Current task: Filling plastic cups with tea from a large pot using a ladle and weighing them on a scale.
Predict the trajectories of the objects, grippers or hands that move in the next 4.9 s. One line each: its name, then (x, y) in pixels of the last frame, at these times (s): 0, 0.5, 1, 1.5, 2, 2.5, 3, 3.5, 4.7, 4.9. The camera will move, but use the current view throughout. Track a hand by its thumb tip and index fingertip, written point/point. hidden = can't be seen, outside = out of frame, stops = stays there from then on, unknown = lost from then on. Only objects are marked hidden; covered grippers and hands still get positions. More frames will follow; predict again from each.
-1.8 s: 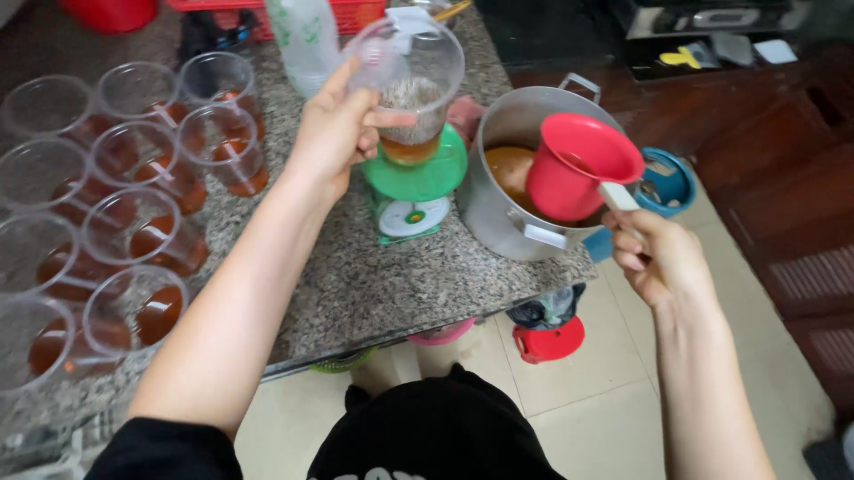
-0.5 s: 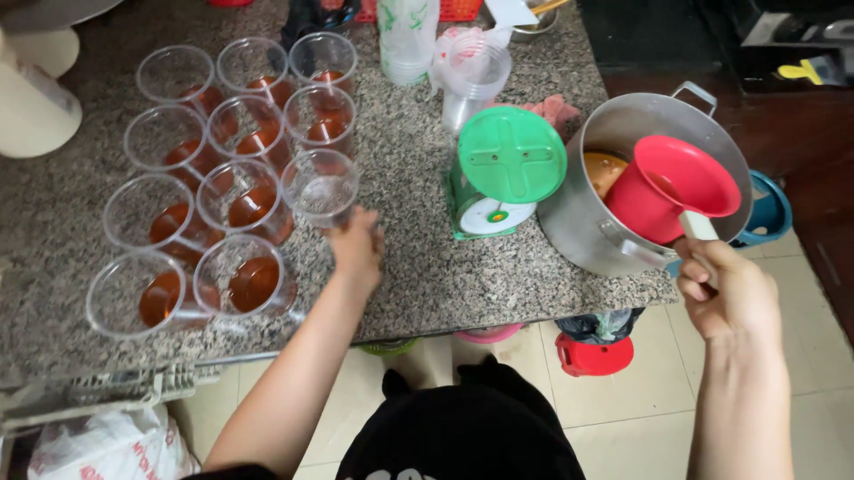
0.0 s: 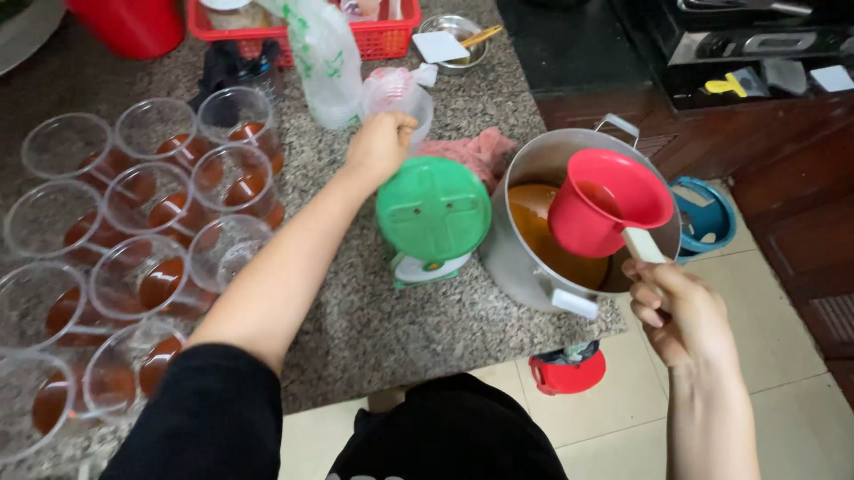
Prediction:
red ladle with white handle: (608, 204) (612, 186) (603, 194) (637, 178) (668, 100) (583, 110) (576, 128) (558, 128) (531, 155) (528, 156)
clear plastic cup: (399, 115) (397, 119) (395, 110) (463, 64) (477, 174) (479, 183) (474, 190) (463, 184) stops
left hand: (402, 135)/(411, 128) (397, 140)/(393, 144) (396, 133)/(397, 115) (434, 89)/(444, 71) (447, 201)/(457, 186) (463, 201)/(466, 192) (448, 209)/(445, 145) (416, 216)/(407, 148) (381, 239)/(360, 187) (383, 241)/(360, 190)
right hand: (648, 271)/(636, 263) (653, 253)/(641, 240) (647, 256)/(635, 248) (667, 259)/(659, 235) (688, 260)/(696, 191) (627, 280)/(639, 202) (616, 286)/(638, 209) (602, 280)/(618, 202) (584, 287)/(592, 211) (584, 286)/(592, 209)

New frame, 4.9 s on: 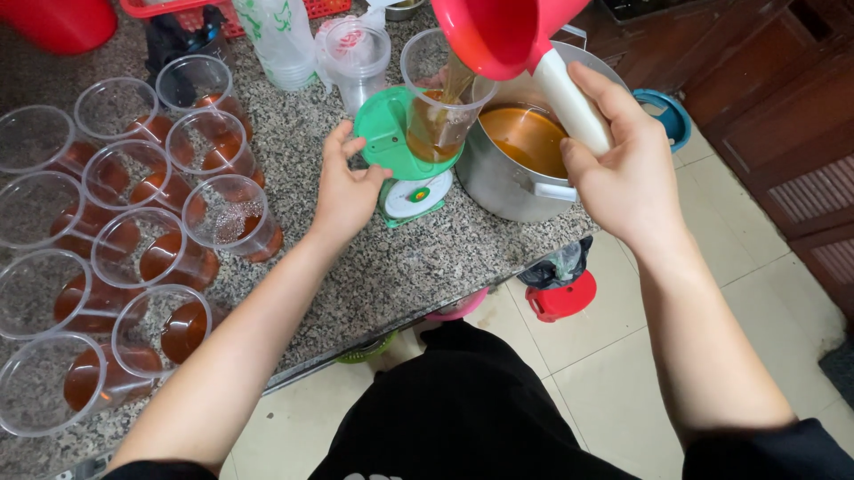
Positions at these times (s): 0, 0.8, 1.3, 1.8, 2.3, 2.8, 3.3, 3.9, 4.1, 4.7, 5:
red ladle with white handle: (507, 29) (506, 39) (570, 114) (559, 130) (534, 128) (607, 33) (583, 28) (548, 18) (541, 27) (529, 42) (526, 41)
left hand: (375, 172)/(344, 125) (385, 192)/(356, 145) (392, 211)/(359, 178) (398, 220)/(367, 193) (398, 222)/(367, 198) (392, 223)/(371, 194) (378, 217)/(362, 184) (370, 219)/(358, 188) stops
right hand: (575, 152)/(574, 70) (581, 158)/(587, 80) (581, 160)/(593, 138) (577, 171)/(562, 149) (599, 153)/(591, 136) (699, 106)/(678, 71) (675, 108)/(664, 63) (634, 107)/(636, 42) (629, 107)/(633, 43) (623, 108)/(627, 41) (621, 104)/(626, 38)

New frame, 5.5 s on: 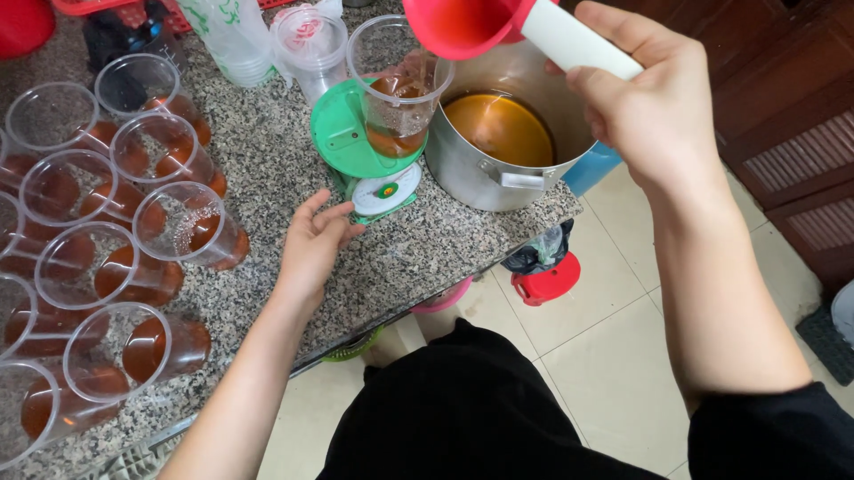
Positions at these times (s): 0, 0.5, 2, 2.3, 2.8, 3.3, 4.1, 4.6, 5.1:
red ladle with white handle: (472, 21) (541, 20) (504, 111) (510, 116) (526, 121) (530, 104) (509, 109) (516, 110) (513, 118)
green kitchen scale: (370, 149) (370, 149) (370, 149) (370, 149) (370, 149) (376, 141) (383, 138) stops
clear plastic cup: (398, 85) (398, 85) (250, 301) (232, 297) (231, 290) stops
left hand: (338, 225)/(326, 193) (359, 182)/(332, 158) (257, 318)/(209, 315) (257, 315)/(202, 322) (321, 229)/(310, 226) (326, 147)/(336, 160) (323, 150)/(326, 157) (316, 79)/(316, 84) (327, 69)/(328, 67)
right hand: (580, 81)/(582, 14) (640, 77)/(610, 50) (558, 110)/(533, 112) (562, 116)/(538, 118) (584, 114)/(577, 118) (602, 105)/(584, 106) (566, 114)/(560, 118) (573, 120)/(565, 124) (569, 127)/(562, 132)

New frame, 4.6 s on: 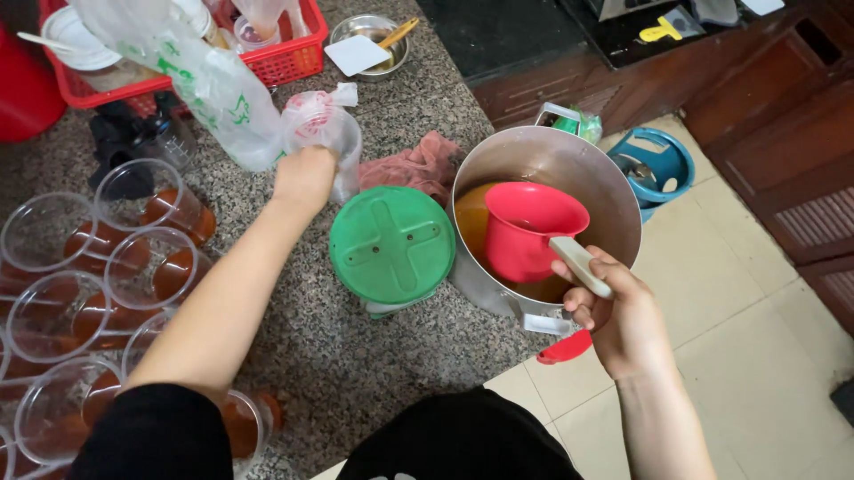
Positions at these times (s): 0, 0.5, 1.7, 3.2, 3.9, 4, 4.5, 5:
red ladle with white handle: (534, 232) (531, 241) (544, 238) (594, 217) (610, 194) (611, 192) (629, 191) (599, 187)
large metal pot: (542, 224) (542, 224) (542, 224) (542, 224) (538, 200) (545, 201) (577, 197) (616, 199)
clear plastic cup: (327, 144) (328, 141) (339, 87) (425, 188) stops
left hand: (326, 165)/(326, 169) (338, 156)/(338, 154) (318, 92)/(309, 92) (379, 260)/(381, 207) (506, 270)/(460, 249) (509, 274)/(471, 250) (530, 283)/(461, 253) (558, 277)/(493, 232)
right hand: (596, 258)/(587, 246) (592, 266)/(584, 255) (613, 271)/(591, 251) (682, 255)/(650, 227) (703, 249)/(679, 210) (695, 243)/(673, 209) (694, 235)/(669, 209) (683, 231)/(677, 215)

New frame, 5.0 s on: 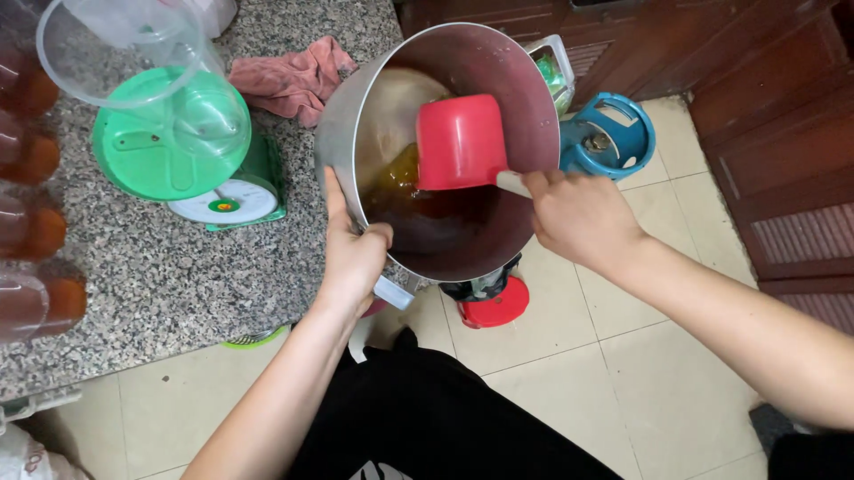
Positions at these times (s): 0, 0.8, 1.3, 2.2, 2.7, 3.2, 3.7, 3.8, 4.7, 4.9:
red ladle with white handle: (462, 143) (422, 167) (451, 95) (296, 39) (218, 34) (224, 88) (214, 104) (208, 100) (189, 81) (190, 87)
large metal pot: (440, 153) (401, 134) (402, 160) (412, 164) stops
left hand: (380, 236)/(323, 173) (336, 210)/(295, 157) (335, 204)/(323, 171) (300, 259)/(306, 242) (220, 278)/(170, 228) (227, 284)/(186, 231) (203, 287)/(188, 243) (199, 285)/(185, 241) stops
right hand: (542, 210)/(543, 191) (487, 258)/(481, 242) (521, 250)/(516, 229) (388, 216)/(388, 197) (320, 204)/(322, 178) (311, 200)/(320, 140) (298, 212)/(307, 140) (293, 213)/(304, 141) (279, 208)/(296, 133) (279, 208)/(291, 131)

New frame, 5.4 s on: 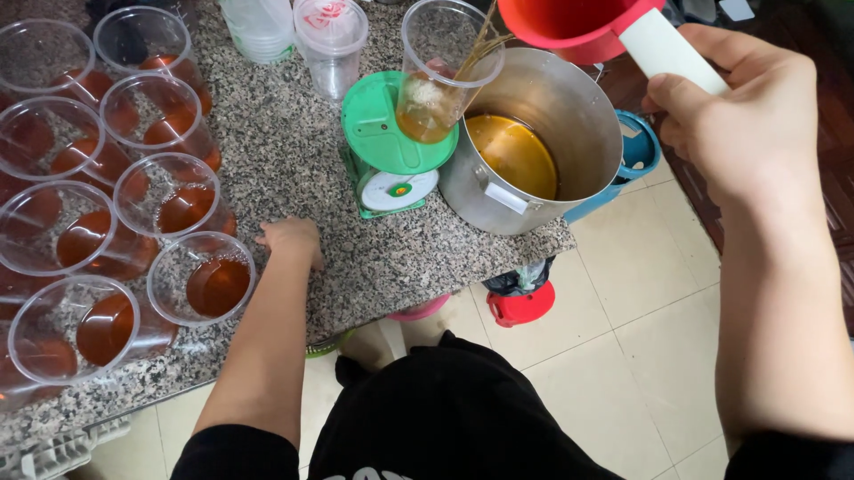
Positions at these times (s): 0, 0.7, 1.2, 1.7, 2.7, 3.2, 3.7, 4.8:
red ladle with white handle: (576, 23) (558, 38) (557, 39) (553, 35) (600, 72) (581, 96) (566, 101) (539, 105)
clear plastic cup: (444, 69) (444, 69) (444, 69) (444, 69) (447, 55) (449, 53) outside (250, 45)
left hand: (317, 270)/(292, 226) (316, 272)/(295, 235) (314, 271)/(296, 241) (318, 272)/(296, 240) (412, 25)/(412, 30) (402, 45)/(382, 27) outside (257, 64)/(267, 77)
right hand: (663, 88)/(687, 30) (657, 75)/(663, 20) (652, 74)/(661, 19) (648, 73)/(659, 11) (656, 142)/(641, 121) (638, 142)/(621, 133) (628, 143)/(605, 138) (596, 158)/(584, 154)

